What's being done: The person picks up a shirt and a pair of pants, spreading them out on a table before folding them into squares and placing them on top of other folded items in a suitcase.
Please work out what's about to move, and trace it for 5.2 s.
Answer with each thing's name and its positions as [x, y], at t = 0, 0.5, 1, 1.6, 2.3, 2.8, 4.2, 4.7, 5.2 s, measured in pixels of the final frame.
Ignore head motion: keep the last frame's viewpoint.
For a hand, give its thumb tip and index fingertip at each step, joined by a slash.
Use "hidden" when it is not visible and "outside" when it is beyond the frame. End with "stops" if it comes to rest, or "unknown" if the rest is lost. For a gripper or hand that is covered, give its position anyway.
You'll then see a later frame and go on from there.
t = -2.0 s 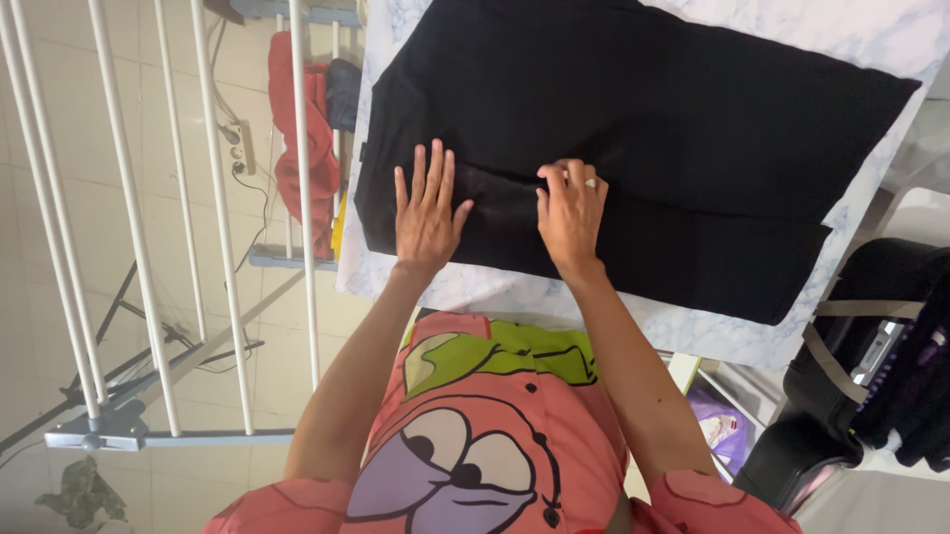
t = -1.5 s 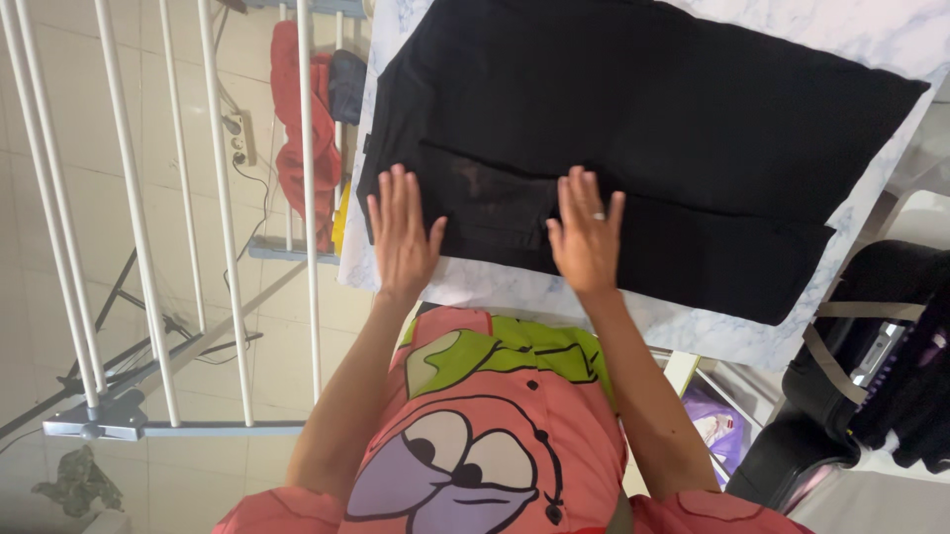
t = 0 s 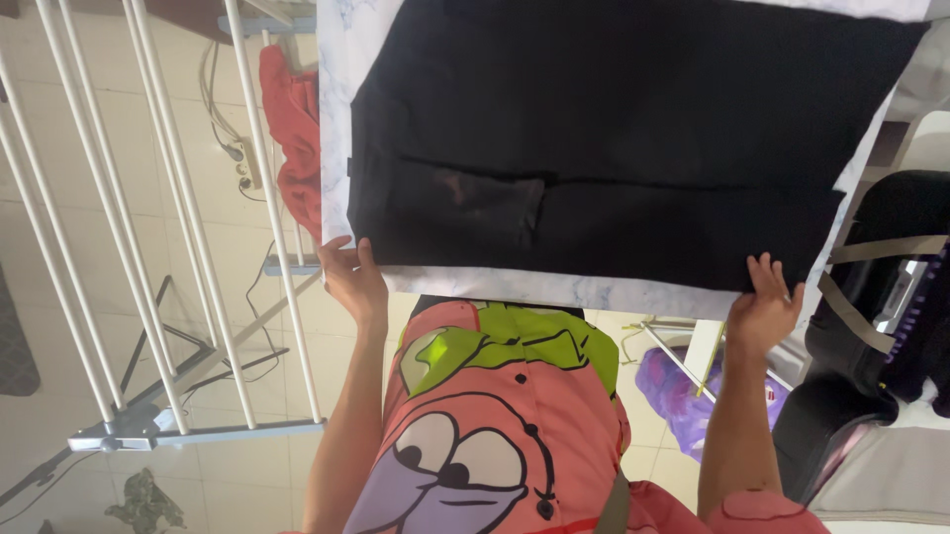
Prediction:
black T-shirt: [612, 136] [595, 141] [594, 121] [594, 121] [594, 121] [603, 136] [609, 177] [596, 180] [600, 175]
left hand: [365, 243]/[346, 241] [354, 249]/[338, 238] [529, 203]/[513, 154] [595, 161]/[588, 106] [616, 26]/outside outside [459, 173]/[490, 141] [462, 197]/[487, 174] [565, 169]/[563, 126]
right hand: [762, 291]/[748, 265] [754, 293]/[740, 284] [606, 218]/[627, 182] [659, 170]/[682, 125] [805, 74]/[834, 37] [834, 82]/[850, 70] [843, 201]/[843, 192] [809, 202]/[811, 197] [749, 180]/[753, 162]

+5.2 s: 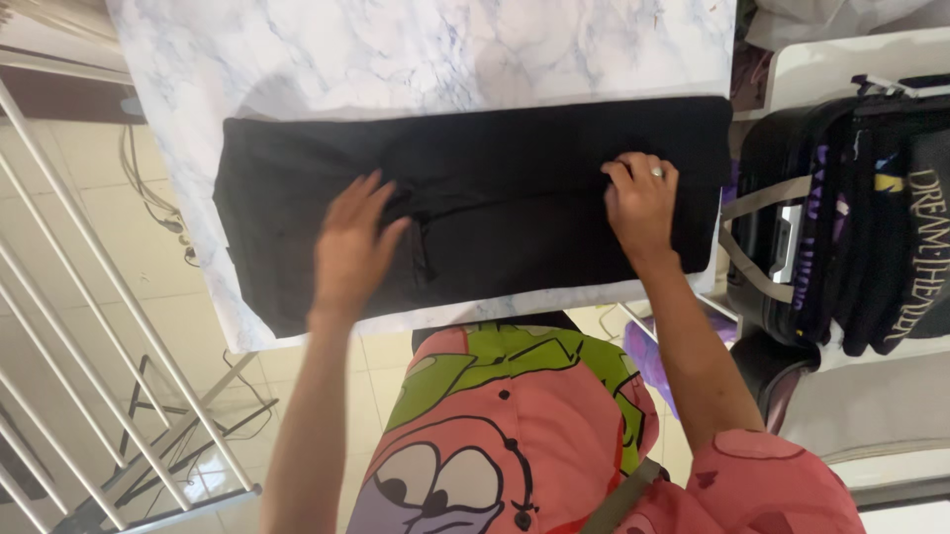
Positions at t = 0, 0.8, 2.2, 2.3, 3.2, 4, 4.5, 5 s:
black T-shirt: [478, 208] [499, 182] stops
left hand: [403, 225]/[385, 187] [505, 186]/[492, 137] [501, 186]/[488, 136] [501, 185]/[489, 135] [552, 188]/[551, 134] [574, 179]/[559, 122] [516, 186]/[494, 142] [404, 236]/[396, 213]
right hand: [612, 185]/[606, 168] [575, 190]/[574, 166] [586, 167]/[593, 163] [559, 165]/[559, 147] [567, 160]/[594, 111] [730, 104]/[752, 98] [707, 114]/[716, 94] [585, 193]/[585, 177]

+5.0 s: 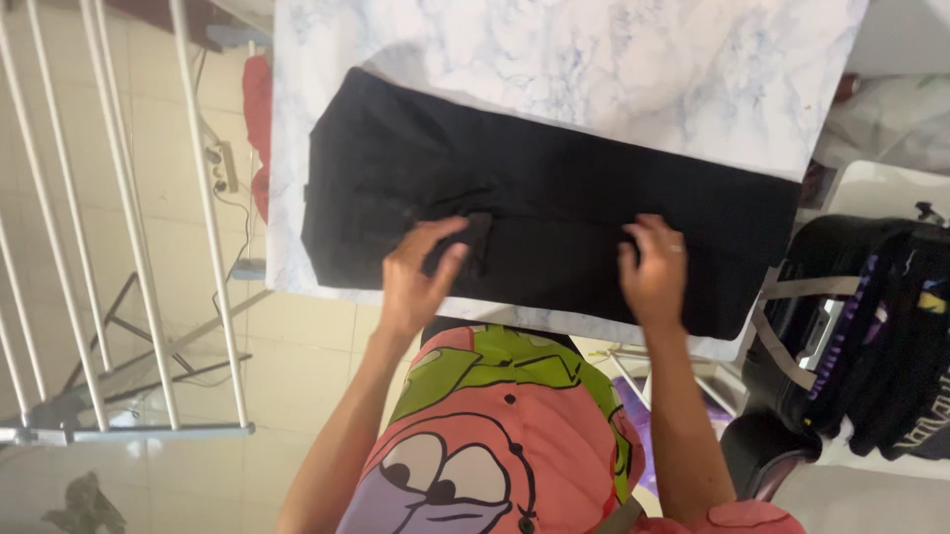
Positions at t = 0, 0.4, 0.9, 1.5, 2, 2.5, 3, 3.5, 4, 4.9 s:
left hand: [465, 243]/[461, 218] outside [251, 482]/[265, 448] [366, 106]/[350, 110] [375, 186]/[365, 195] [400, 236]/[385, 238] [364, 212]/[345, 214] [389, 137]/[351, 80] [441, 262]/[433, 208] [381, 262]/[383, 247]
right hand: [626, 245]/[630, 230] [418, 230]/[399, 186] [406, 231]/[409, 227] [432, 259]/[436, 251] [451, 248]/[454, 243] [459, 249]/[460, 243] [469, 255]/[473, 246] [472, 259]/[469, 249] [474, 270]/[471, 232] [477, 243]/[473, 233]

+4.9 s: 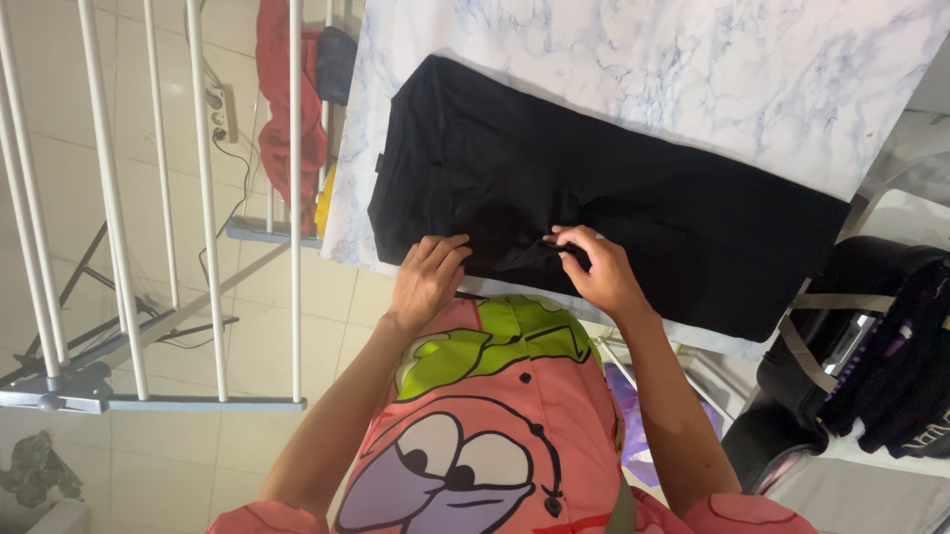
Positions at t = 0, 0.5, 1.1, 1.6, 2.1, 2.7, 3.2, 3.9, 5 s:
left hand: [458, 265]/[466, 251] [473, 252]/[475, 229] [475, 176]/[467, 168] [471, 139]/[455, 139] [452, 88]/[432, 102] [432, 105]/[400, 100] [462, 160]/[430, 116] [455, 200]/[454, 176] [465, 204]/[457, 189]
right hand: [562, 254]/[561, 245] [555, 258]/[555, 249] [559, 258]/[541, 220] [563, 189]/[566, 187] [560, 193]/[567, 184] [560, 194]/[568, 178] [559, 191]/[565, 183] [559, 185]/[563, 170] [553, 180]/[577, 163]

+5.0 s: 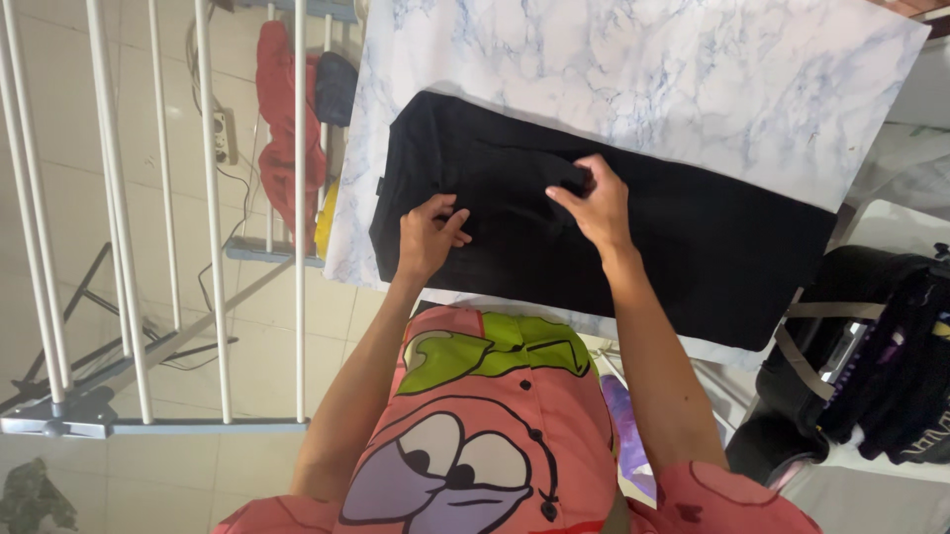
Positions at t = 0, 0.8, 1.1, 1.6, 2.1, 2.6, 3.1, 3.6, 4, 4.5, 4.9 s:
black T-shirt: [594, 227] [606, 229] [610, 231] [610, 232] [619, 232] stops
left hand: [464, 211]/[456, 196] [474, 219]/[463, 205] [466, 214]/[463, 207] [463, 211]/[454, 203] [490, 153]/[464, 94] [495, 212]/[468, 186] [487, 225]/[469, 199] [496, 220]/[482, 198] [486, 221]/[467, 203] [471, 221]/[468, 214] [466, 222]/[455, 214]
right hand: [551, 187]/[574, 171] [564, 187]/[612, 144] [578, 213]/[612, 171] [573, 231]/[599, 184] [563, 240]/[576, 202] [582, 214]/[602, 198] [561, 225]/[580, 218] [561, 212]/[593, 213] [552, 234]/[580, 229] [559, 214]/[587, 228] [557, 221]/[587, 219]

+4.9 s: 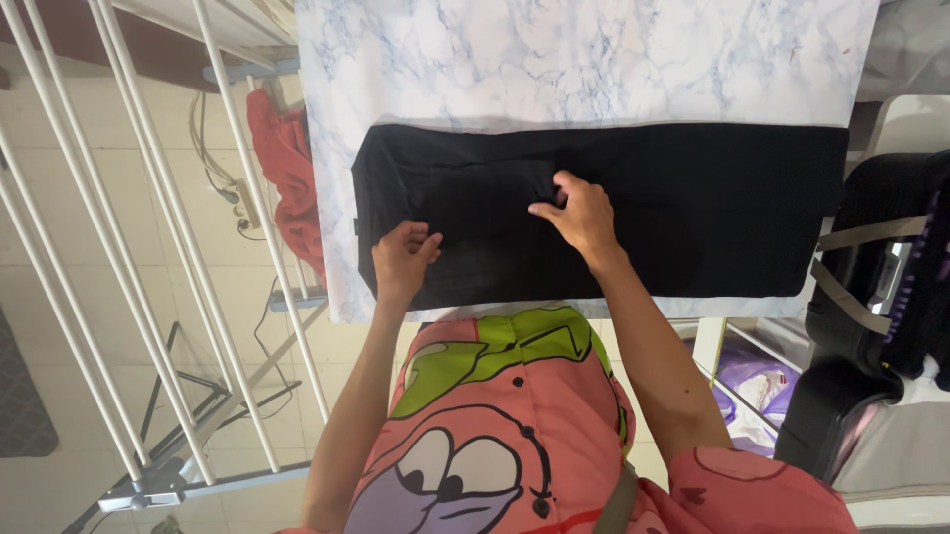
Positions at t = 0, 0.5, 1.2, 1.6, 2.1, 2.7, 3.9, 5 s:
black T-shirt: [591, 214] [594, 213] [597, 211] [597, 211] [597, 211] [597, 211] [590, 212] [569, 214]
left hand: [437, 235]/[427, 229] [444, 170]/[428, 165] [468, 191]/[451, 138] [468, 176]/[451, 124] [483, 222]/[463, 164] [415, 244]/[428, 216] [430, 192]/[420, 178] [434, 184]/[417, 170]
right hand: [532, 213]/[562, 203] [542, 175]/[548, 163] [533, 201]/[541, 174] [545, 217]/[553, 202] [523, 232]/[523, 191] [518, 223]/[521, 222] [637, 199]/[638, 191] [512, 184]/[541, 163]

